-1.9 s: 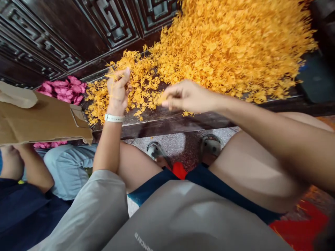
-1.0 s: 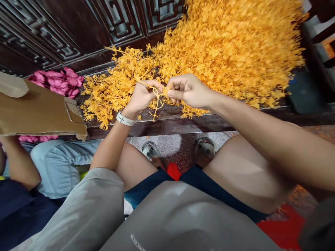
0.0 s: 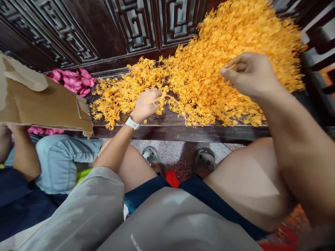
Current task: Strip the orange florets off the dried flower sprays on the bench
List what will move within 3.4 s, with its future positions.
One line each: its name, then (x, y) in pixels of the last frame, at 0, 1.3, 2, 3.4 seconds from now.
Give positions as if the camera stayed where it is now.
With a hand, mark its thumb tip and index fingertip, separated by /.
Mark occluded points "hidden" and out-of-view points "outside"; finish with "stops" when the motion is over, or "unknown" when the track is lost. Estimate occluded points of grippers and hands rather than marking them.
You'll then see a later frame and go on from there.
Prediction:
orange flower spray: (167, 100) (170, 118) (168, 116) (288, 37)
left hand: (159, 99)/(162, 101) (171, 108)/(174, 103) (165, 100)/(167, 100) (158, 100)/(157, 96)
right hand: (216, 69)/(225, 69) (175, 109)/(179, 110) (173, 116)/(173, 111) (278, 21)/(268, 47)

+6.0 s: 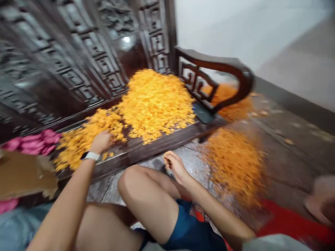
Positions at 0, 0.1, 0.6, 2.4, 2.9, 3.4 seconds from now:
orange flower spray: hidden (98, 124) (73, 93) (59, 90) (73, 70) (58, 83)
left hand: (113, 138)/(112, 140) (101, 130)/(103, 132) (74, 97)/(73, 98) (61, 87)/(57, 90) (54, 71)/(68, 66) (35, 83)/(45, 82)
right hand: (163, 154)/(164, 157) (144, 152)/(145, 156) (90, 127)/(94, 113) unknown

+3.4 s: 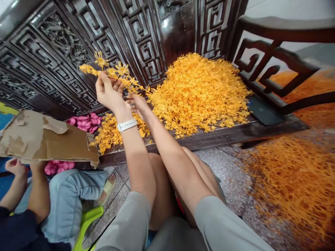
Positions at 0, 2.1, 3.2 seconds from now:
orange flower spray: (114, 73) (136, 73) (127, 97)
left hand: (99, 73)/(105, 72) (126, 70)/(130, 81) (119, 95)/(124, 100)
right hand: (130, 87)/(126, 93) (159, 74)/(144, 85) (203, 52)/(187, 59)

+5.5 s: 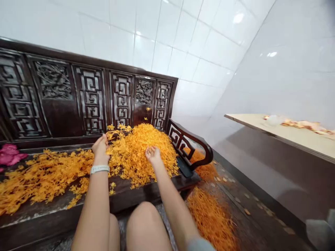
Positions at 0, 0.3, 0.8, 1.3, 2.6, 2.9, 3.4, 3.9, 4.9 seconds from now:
orange flower spray: (114, 132) (121, 129) (144, 148) (154, 153) (118, 150) (125, 157) (128, 142) (140, 155) (143, 158)
left hand: (107, 131)/(108, 135) (124, 137)/(125, 138) (141, 146)/(141, 148) (150, 156)/(152, 156) (114, 153)/(115, 156) (122, 158)/(121, 159) (128, 143)/(129, 146) (139, 155)/(138, 159) (144, 153)/(141, 161)
right hand: (147, 143)/(146, 143) (153, 155)/(152, 155) (155, 139)/(153, 142) (167, 144)/(160, 146) unknown

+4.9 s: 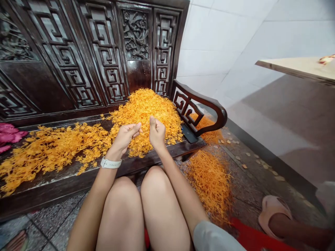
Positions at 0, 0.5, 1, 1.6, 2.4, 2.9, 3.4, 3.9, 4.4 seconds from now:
orange flower spray: (142, 129) (110, 125) (124, 127) (130, 127) (123, 129) (123, 129) (123, 127) (123, 125) (131, 129)
left hand: (142, 123)/(141, 133) (117, 119)/(112, 126) (120, 121)/(122, 125) (127, 125)/(129, 126) (118, 126)/(120, 132) (119, 125)/(122, 128) unknown
right hand: (150, 117)/(153, 129) (196, 107)/(189, 135) (153, 103)/(146, 111) (141, 115)/(133, 121) (129, 125)/(144, 132) (133, 122)/(145, 137) (191, 101)/(175, 110) (155, 119)/(153, 122) (151, 120)/(145, 121)

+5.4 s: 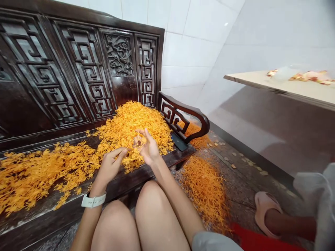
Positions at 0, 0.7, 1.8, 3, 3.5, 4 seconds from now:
orange flower spray: (131, 148) (125, 146) (108, 109) (137, 135) (132, 136) (133, 138)
left hand: (127, 151)/(129, 152) (119, 148)/(119, 152) (99, 117)/(101, 124) (131, 145)/(127, 152) (118, 149)/(116, 155) (125, 145)/(122, 155)
right hand: (144, 128)/(137, 132) (135, 138)/(135, 128) (150, 122)/(149, 111) (142, 116)/(140, 123) (140, 111)/(148, 121) (148, 105)/(152, 115)

